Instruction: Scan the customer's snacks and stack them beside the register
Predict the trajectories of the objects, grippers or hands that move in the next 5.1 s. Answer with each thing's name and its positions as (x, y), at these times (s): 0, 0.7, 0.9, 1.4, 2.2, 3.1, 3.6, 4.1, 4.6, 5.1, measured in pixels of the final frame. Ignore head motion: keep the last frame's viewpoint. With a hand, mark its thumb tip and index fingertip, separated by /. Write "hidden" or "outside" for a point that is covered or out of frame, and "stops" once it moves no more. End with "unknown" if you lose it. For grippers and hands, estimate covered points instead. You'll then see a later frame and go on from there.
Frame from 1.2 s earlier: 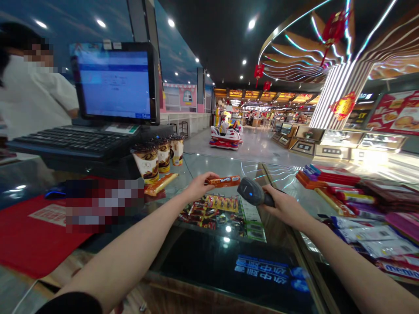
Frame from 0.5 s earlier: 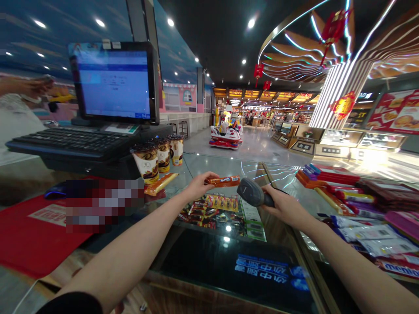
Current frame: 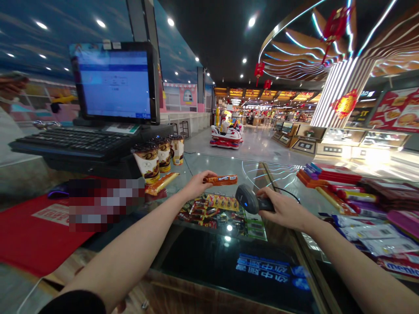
orange wrapped snack bar: (221, 181) (219, 180) (210, 179) (194, 184) (180, 187) (170, 186) (168, 183) stops
left hand: (212, 185)/(217, 178) (209, 185)/(213, 178) (203, 183)/(204, 179) (190, 186)/(185, 187) (194, 197)/(198, 189) (182, 195)/(189, 191) (184, 191)/(189, 190) (193, 187)/(200, 183) (209, 181)/(215, 174) (219, 179)/(222, 172)
right hand: (262, 211)/(259, 198) (265, 215)/(257, 196) (265, 213)/(258, 192) (270, 198)/(261, 186) (272, 195)/(264, 185) (273, 194)/(265, 185) (274, 193)/(267, 186) (277, 191)/(269, 187) (282, 182)/(278, 186) (311, 178)/(308, 177)

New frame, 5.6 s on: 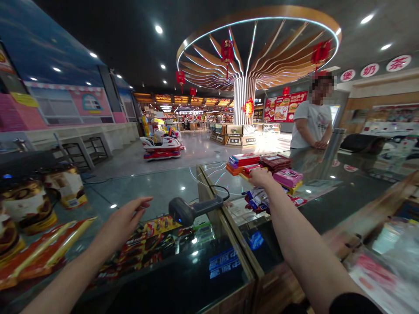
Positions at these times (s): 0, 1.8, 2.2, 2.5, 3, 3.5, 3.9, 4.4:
orange wrapped snack bar: (246, 176) (225, 180) (218, 180) (216, 181) (200, 183) (182, 192) (171, 200) (165, 206)
left hand: (146, 210)/(151, 200) (196, 187)/(208, 181) (202, 185)/(208, 177) (203, 188)/(208, 177) (190, 191)/(192, 181) (171, 202)/(171, 190) (158, 214)/(159, 200) (150, 221)/(155, 205)
right hand: (249, 179)/(250, 178) (242, 184)/(233, 179) (236, 185)/(227, 180) (234, 186)/(224, 178) (232, 186)/(223, 180) unknown

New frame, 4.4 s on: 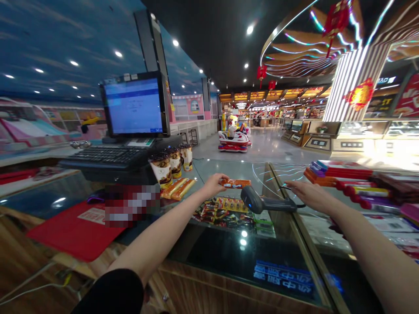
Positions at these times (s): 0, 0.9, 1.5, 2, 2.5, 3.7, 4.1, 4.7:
orange wrapped snack bar: (236, 183) (234, 182) (235, 183) (238, 182) (240, 181) (238, 181) (229, 181) (222, 185)
left hand: (225, 190)/(229, 180) (228, 192)/(228, 181) (224, 186)/(228, 182) (228, 185)/(231, 181) (229, 184)/(233, 180) (227, 183)/(231, 180) (215, 182)/(222, 181) (210, 188)/(214, 186)
right hand: (292, 188)/(283, 183) (277, 213)/(267, 197) (273, 210)/(262, 197) (268, 207)/(259, 195) (268, 207)/(259, 197) (266, 210)/(259, 194) (267, 211)/(262, 196) (272, 196)/(265, 190)

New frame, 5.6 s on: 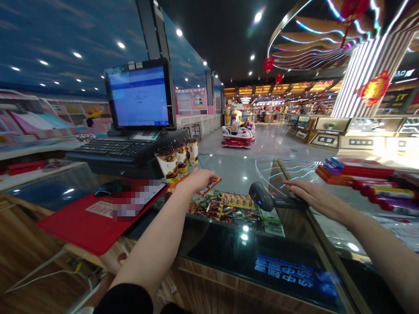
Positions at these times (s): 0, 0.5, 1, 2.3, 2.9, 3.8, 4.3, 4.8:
orange wrapped snack bar: (209, 185) (201, 186) (201, 185) (215, 180) (188, 179) hidden hidden (184, 177)
left hand: (209, 181)/(218, 182) (203, 180)/(207, 180) (203, 188)/(205, 181) (213, 186)/(217, 178) (189, 179)/(190, 173) (196, 167)/(197, 164) unknown
right hand: (291, 189)/(283, 186) (291, 189)/(283, 186) (291, 187)/(282, 187) (288, 193)/(282, 190) (289, 192)/(282, 190) (287, 184)/(283, 182) (300, 175)/(297, 177) (321, 175)/(315, 176)

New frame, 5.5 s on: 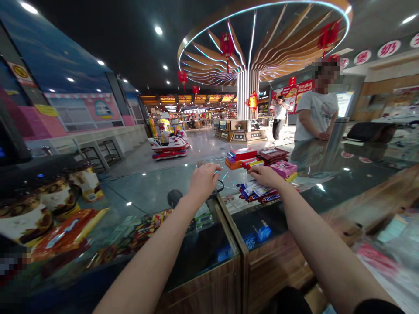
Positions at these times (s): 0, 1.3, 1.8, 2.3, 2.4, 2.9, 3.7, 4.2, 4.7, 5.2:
dark grey handheld barcode scanner: (178, 200) (178, 200) (178, 200) (178, 200) (178, 200) (178, 200) (178, 200) (178, 200) (178, 200) (184, 206)
white and blue candy stick pack: (255, 184) (254, 183) (241, 175) (209, 169) (202, 169) (183, 176) (183, 181) (181, 183) (182, 185) (173, 189)
left hand: (218, 174)/(221, 172) (245, 190)/(242, 190) (229, 176)/(227, 176) (196, 171)/(193, 168) (188, 174)/(185, 168) (165, 183)/(160, 177) (160, 184)/(162, 185) (161, 187)/(160, 191) (163, 192)/(165, 192) (155, 196)/(157, 196)
right hand: (252, 174)/(248, 174) (269, 177)/(260, 174) (257, 176)/(253, 174) (227, 172)/(225, 171) (221, 173)/(219, 171) (208, 179)/(202, 174) (201, 179)/(202, 181) (199, 175)/(203, 182) (199, 181)/(199, 184) (195, 196)/(192, 193)

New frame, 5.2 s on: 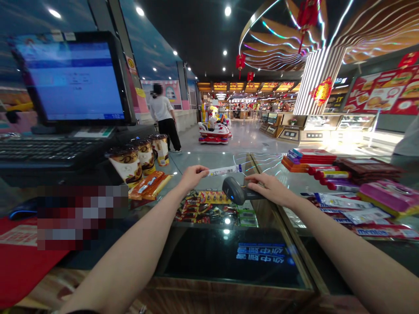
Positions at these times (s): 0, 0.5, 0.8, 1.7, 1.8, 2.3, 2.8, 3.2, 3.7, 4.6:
white and blue candy stick pack: (224, 170) (221, 171) (220, 169) (221, 170) (221, 170) (220, 171) (221, 172) (222, 174) (224, 173) (216, 175)
left hand: (209, 172)/(209, 172) (206, 173)/(206, 173) (204, 172)/(205, 171) (204, 172)/(205, 172) (205, 172)/(205, 172) (204, 172)/(205, 172) (204, 174)/(205, 172) (205, 175)/(205, 175) (208, 175)/(208, 175) (205, 186)/(203, 186)
right hand: (250, 185)/(245, 180) (247, 202)/(240, 188) (252, 199)/(247, 188) (254, 195)/(251, 187) (254, 196)/(251, 187) (252, 200)/(248, 188) (255, 200)/(245, 181) (252, 179)/(245, 176) (247, 176)/(240, 172) (238, 172)/(233, 170)

